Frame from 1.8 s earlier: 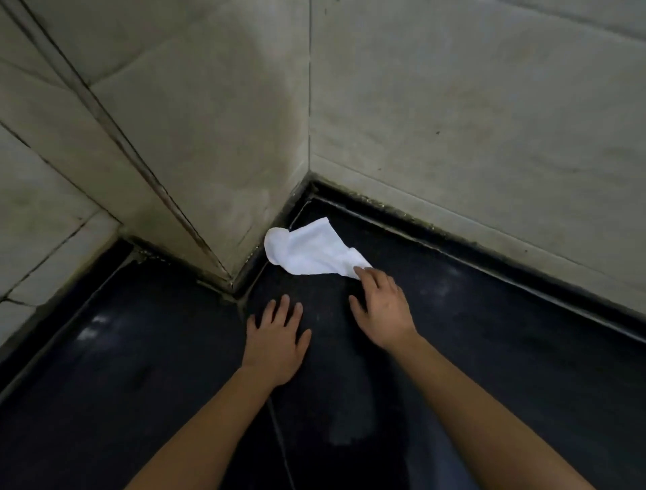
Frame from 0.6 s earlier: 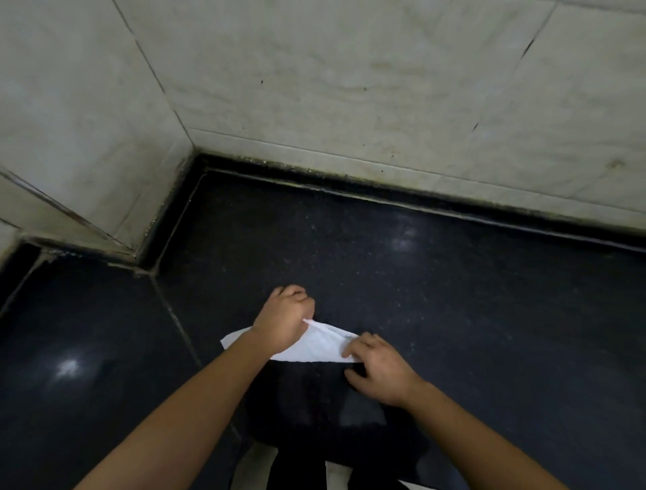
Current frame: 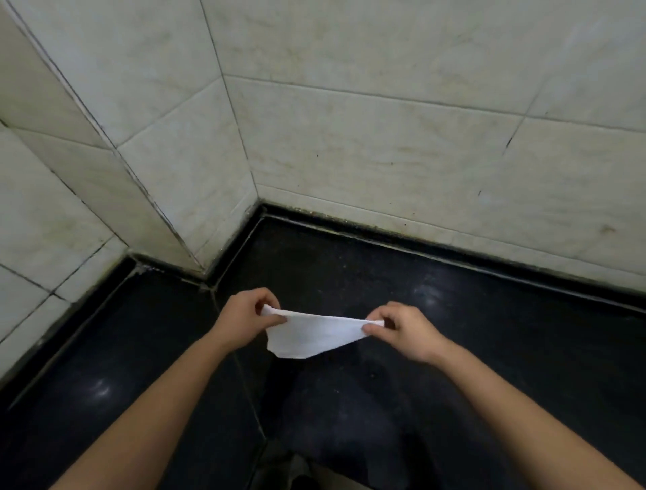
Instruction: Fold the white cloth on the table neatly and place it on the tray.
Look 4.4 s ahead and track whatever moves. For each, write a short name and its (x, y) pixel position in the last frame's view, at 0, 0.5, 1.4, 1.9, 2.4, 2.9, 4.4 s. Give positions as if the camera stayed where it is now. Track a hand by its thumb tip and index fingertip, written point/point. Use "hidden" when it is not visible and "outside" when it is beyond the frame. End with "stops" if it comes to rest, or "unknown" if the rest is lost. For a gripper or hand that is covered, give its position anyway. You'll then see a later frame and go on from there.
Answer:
white cloth: (315, 333) (335, 242) (338, 379) (335, 360) (333, 352) (330, 351) (332, 367)
left hand: (283, 319)/(276, 315) (279, 225)/(280, 222) (294, 442)/(299, 436) (288, 357)/(285, 354) (286, 338)/(284, 337) (314, 356)/(308, 333) (311, 363)/(296, 342)
right hand: (366, 329)/(368, 330) (392, 230)/(390, 229) (399, 430)/(391, 421) (379, 344)/(375, 337) (372, 325)/(370, 317) (335, 356)/(337, 330) (367, 358)/(368, 353)

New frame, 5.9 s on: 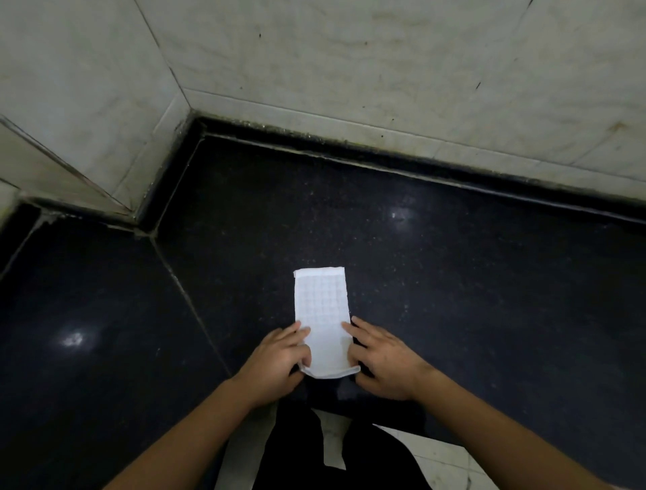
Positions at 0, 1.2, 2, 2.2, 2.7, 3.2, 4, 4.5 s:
white cloth: (324, 321) (321, 293) (320, 293) (320, 294) (326, 311) (330, 322) (330, 313) (341, 264)
left hand: (304, 368)/(307, 363) (301, 279)/(295, 276) (307, 306)/(298, 263) (308, 311)/(299, 264) (306, 303)/(287, 322) (317, 304)/(315, 277) (319, 308)/(335, 304) (331, 255)/(348, 238)
right hand: (356, 369)/(356, 358) (344, 275)/(346, 270) (331, 311)/(336, 268) (331, 314)/(335, 266) (361, 300)/(369, 292) (356, 310)/(359, 304) (340, 331)/(344, 308) (378, 254)/(370, 251)

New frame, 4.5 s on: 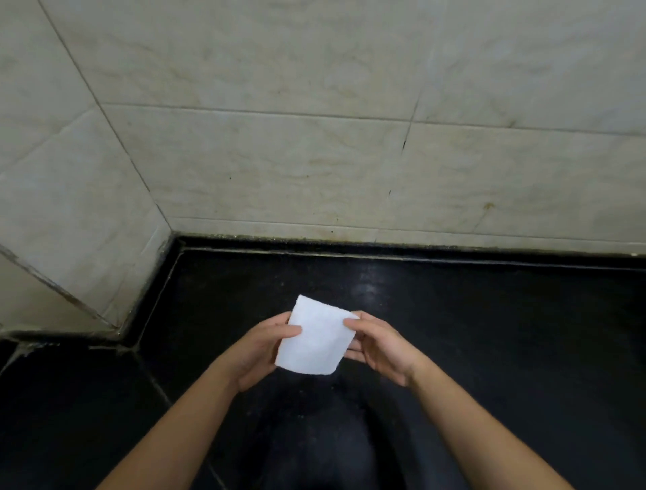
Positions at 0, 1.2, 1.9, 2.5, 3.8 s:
white cloth: (316, 337) outside outside outside outside
left hand: (306, 330)/(318, 315) outside outside outside outside
right hand: (344, 324)/(337, 323) outside outside outside outside

